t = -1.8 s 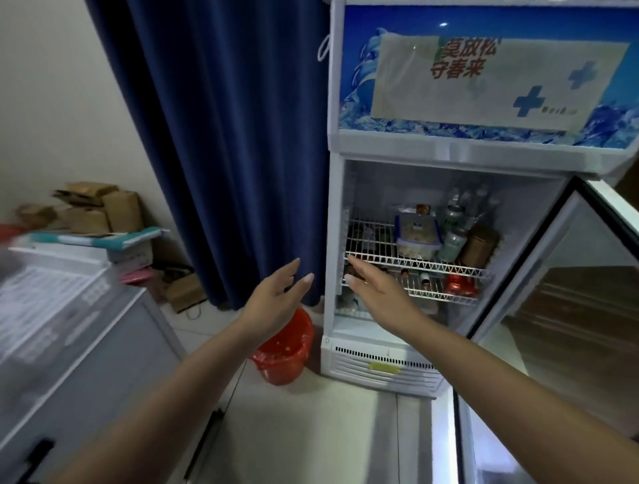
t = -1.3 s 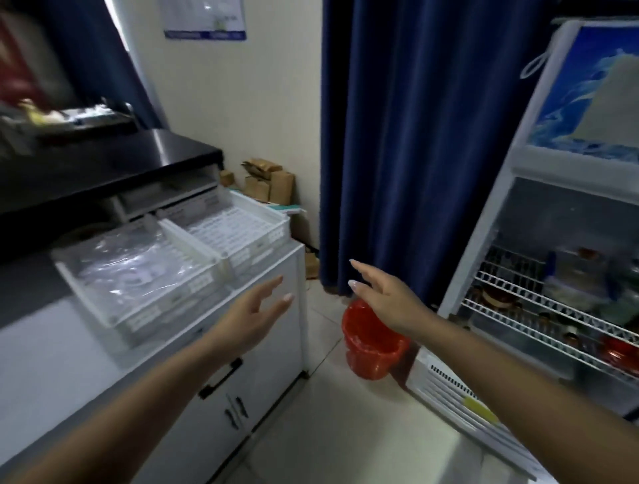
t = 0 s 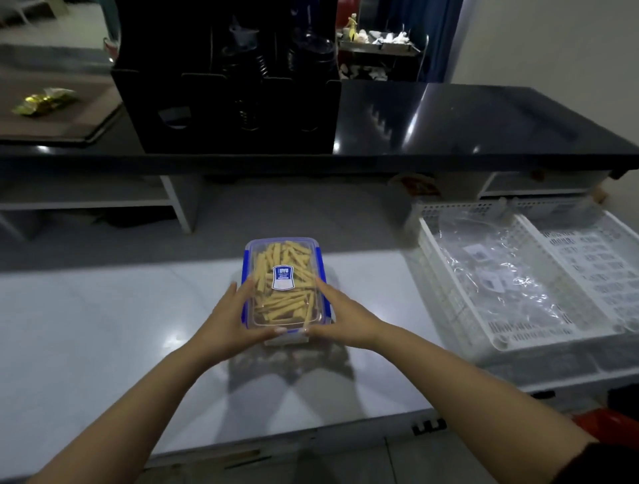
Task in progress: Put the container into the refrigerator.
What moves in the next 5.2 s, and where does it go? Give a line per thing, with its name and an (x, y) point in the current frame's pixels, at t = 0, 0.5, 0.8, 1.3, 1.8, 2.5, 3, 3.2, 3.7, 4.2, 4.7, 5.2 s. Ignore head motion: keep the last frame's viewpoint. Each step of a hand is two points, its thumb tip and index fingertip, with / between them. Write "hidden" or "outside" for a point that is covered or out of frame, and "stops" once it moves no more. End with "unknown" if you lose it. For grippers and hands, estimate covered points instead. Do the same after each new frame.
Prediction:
clear blue-trimmed container of yellow sticks: (286, 287) (304, 292) (391, 296) outside outside outside outside outside outside outside outside outside
left hand: (289, 329)/(268, 276) (310, 342)/(287, 269) (402, 364)/(375, 262) outside unknown
right hand: (296, 328)/(302, 278) (306, 345)/(328, 274) (392, 371)/(427, 283) outside unknown

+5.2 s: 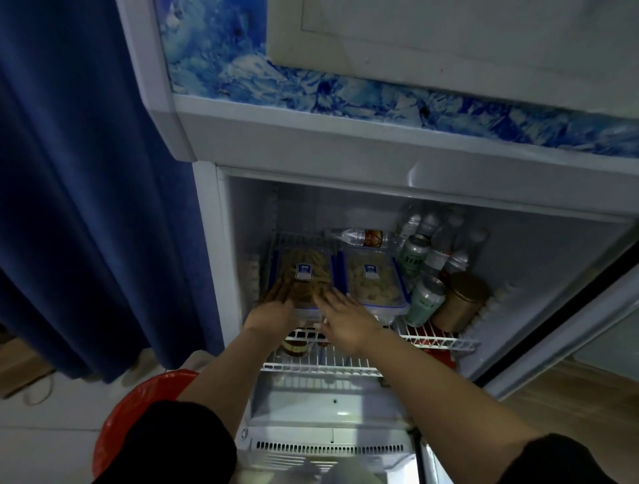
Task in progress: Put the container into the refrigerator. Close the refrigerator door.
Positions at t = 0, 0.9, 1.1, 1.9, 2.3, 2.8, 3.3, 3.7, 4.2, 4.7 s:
glass refrigerator door: (584, 384) (584, 384) (584, 384) (584, 384) (584, 384) outside outside outside outside (392, 400)
left hand: (300, 313)/(295, 281) (307, 356)/(322, 271) (336, 417)/(349, 291) unknown
right hand: (316, 321)/(316, 289) (369, 477)/(374, 342) outside/(435, 399) unknown

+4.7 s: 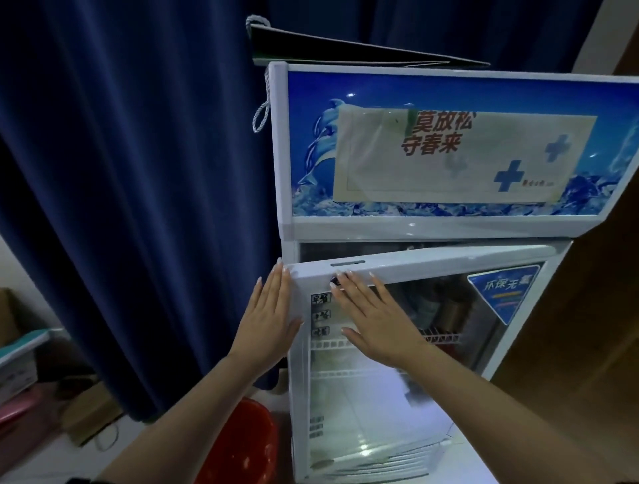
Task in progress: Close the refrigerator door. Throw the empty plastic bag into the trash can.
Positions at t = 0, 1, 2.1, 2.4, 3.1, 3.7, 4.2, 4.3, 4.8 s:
glass refrigerator door: (409, 364) (401, 340) outside outside hidden hidden hidden hidden hidden
left hand: (299, 318)/(283, 268) (307, 281)/(274, 250) unknown
right hand: (340, 326)/(338, 285) (323, 302)/(326, 264) outside unknown

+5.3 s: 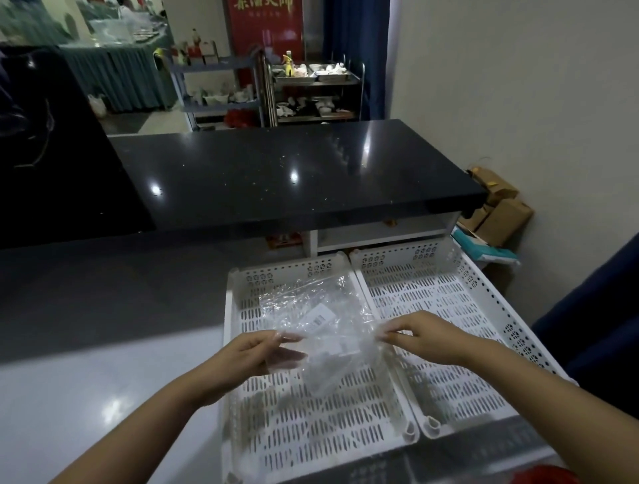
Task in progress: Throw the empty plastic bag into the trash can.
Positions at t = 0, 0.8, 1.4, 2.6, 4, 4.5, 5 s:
empty clear plastic bag: (323, 331) (332, 333) (326, 349) (307, 333) (305, 331) (349, 297) (565, 331)
left hand: (281, 332)/(300, 337) (332, 335)/(322, 297) (310, 317)/(313, 290) (283, 324)/(284, 296) (330, 347)/(340, 324) (328, 336)/(345, 276) (510, 327)/(536, 312)
right hand: (379, 336)/(371, 335) (358, 283)/(363, 287) (389, 350)/(363, 324) (326, 326)/(321, 287) (351, 353)/(339, 331) (384, 294)/(380, 282) (614, 360)/(616, 329)

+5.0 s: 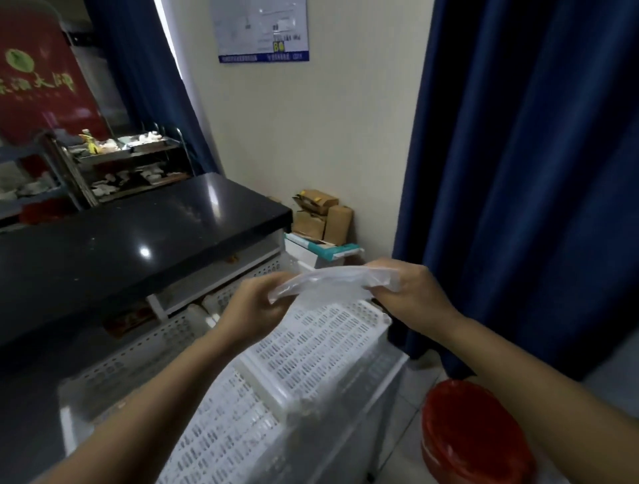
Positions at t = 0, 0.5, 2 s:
empty clear plastic bag: (334, 283) (548, 321) (492, 410)
left hand: (304, 297)/(311, 279) (497, 313)/(506, 308) (478, 397)/(481, 388)
right hand: (361, 287)/(356, 269) (595, 332)/(576, 309) (511, 418)/(501, 405)

